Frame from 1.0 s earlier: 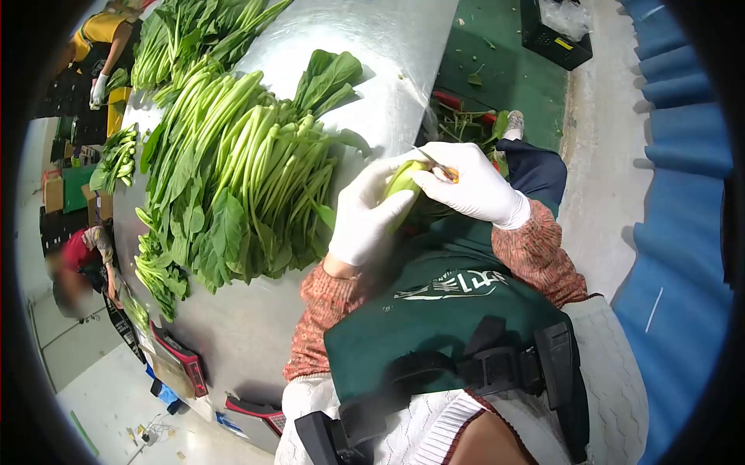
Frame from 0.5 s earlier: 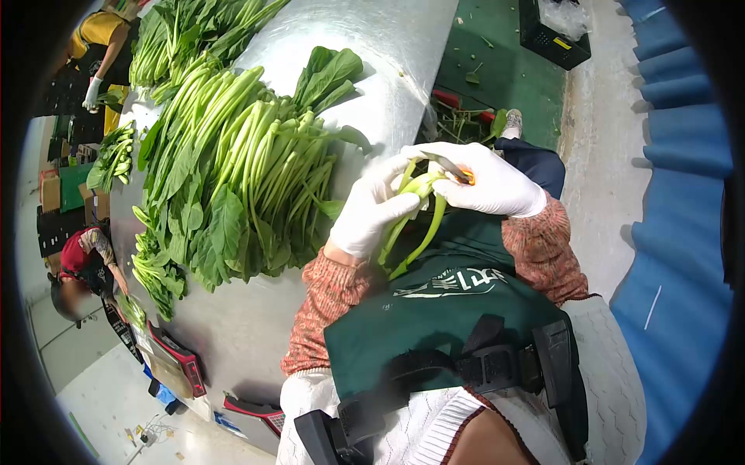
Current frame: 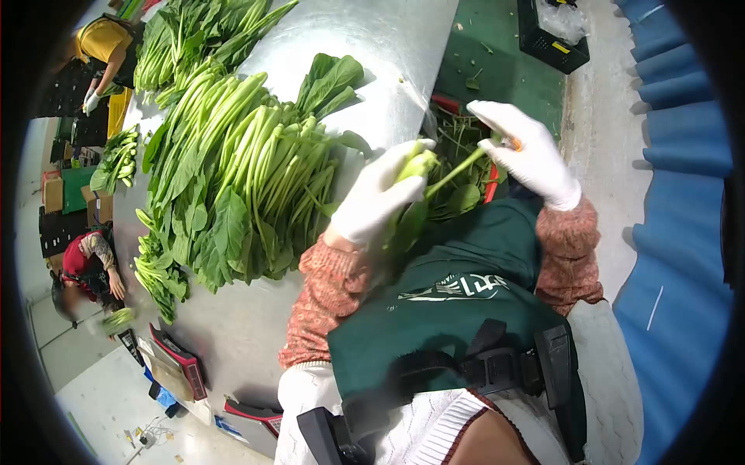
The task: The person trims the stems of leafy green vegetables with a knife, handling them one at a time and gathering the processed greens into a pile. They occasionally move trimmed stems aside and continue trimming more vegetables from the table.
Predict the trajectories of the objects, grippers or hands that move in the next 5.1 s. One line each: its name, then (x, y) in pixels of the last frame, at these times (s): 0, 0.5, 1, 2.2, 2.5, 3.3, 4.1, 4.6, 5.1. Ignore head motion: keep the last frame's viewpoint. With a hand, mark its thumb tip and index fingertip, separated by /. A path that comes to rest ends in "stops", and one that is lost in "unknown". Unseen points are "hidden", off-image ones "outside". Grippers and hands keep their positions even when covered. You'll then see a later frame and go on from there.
orange-handled knife: (505, 139) (462, 139) (431, 118) (468, 111) (508, 131) (490, 144) (430, 140) (416, 168) (435, 134)
leafy green stalk: (410, 180) (393, 166) (384, 208) (318, 276) (368, 231) (391, 180) (368, 176) (365, 199) (300, 252)
leafy green stalk: hidden hidden hidden (333, 170) (411, 189) (422, 184) (397, 181) (382, 179) (314, 239)
torn leaf with stem: (448, 178) (427, 134) (413, 163) hidden hidden hidden hidden hidden hidden
left hand: (423, 183)/(428, 150) (414, 166)/(413, 161) (411, 212)/(411, 211) (317, 254)/(314, 239) (375, 209)/(377, 179) (423, 179)/(425, 159) (405, 178)/(396, 156) (387, 198)/(379, 175) (323, 255)/(316, 244)
right hand: (485, 142)/(475, 105) (467, 145)/(458, 115) (428, 127)/(422, 113) (420, 123)/(415, 110) (462, 160)/(446, 142) (483, 147)/(473, 146) (406, 167)/(408, 150) (390, 187)/(391, 171) (439, 147)/(436, 132)

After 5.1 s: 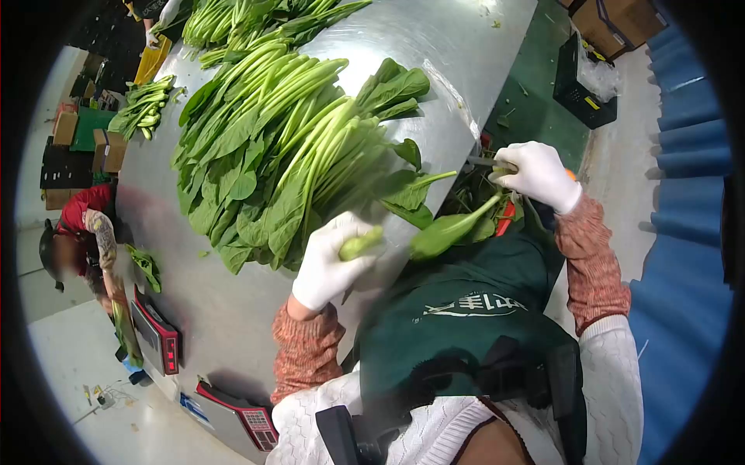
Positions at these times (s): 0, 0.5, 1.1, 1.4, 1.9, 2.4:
orange-handled knife: (498, 165) (484, 170) (458, 180) (485, 179) (468, 179) (444, 180)
leafy green stalk: (355, 248) (357, 275) (399, 231) (387, 231) (397, 247) (339, 246)
leafy green stalk: (372, 237) (372, 264) (404, 212) (401, 215) (413, 231) (348, 233)
leafy green stalk: hidden (312, 151) (401, 191) (415, 204) (431, 224) (374, 245)
left hand: (377, 255)/(374, 243) (383, 272)/(375, 264) (402, 227)/(395, 187) (404, 228)/(403, 201) (425, 243)/(430, 217) (383, 245)/(376, 220)
right hand: (500, 178)/(499, 164) (331, 96)/(345, 101) (424, 199)/(424, 181) (492, 183)/(478, 160) (468, 191)/(458, 177) (411, 188)/(390, 181)

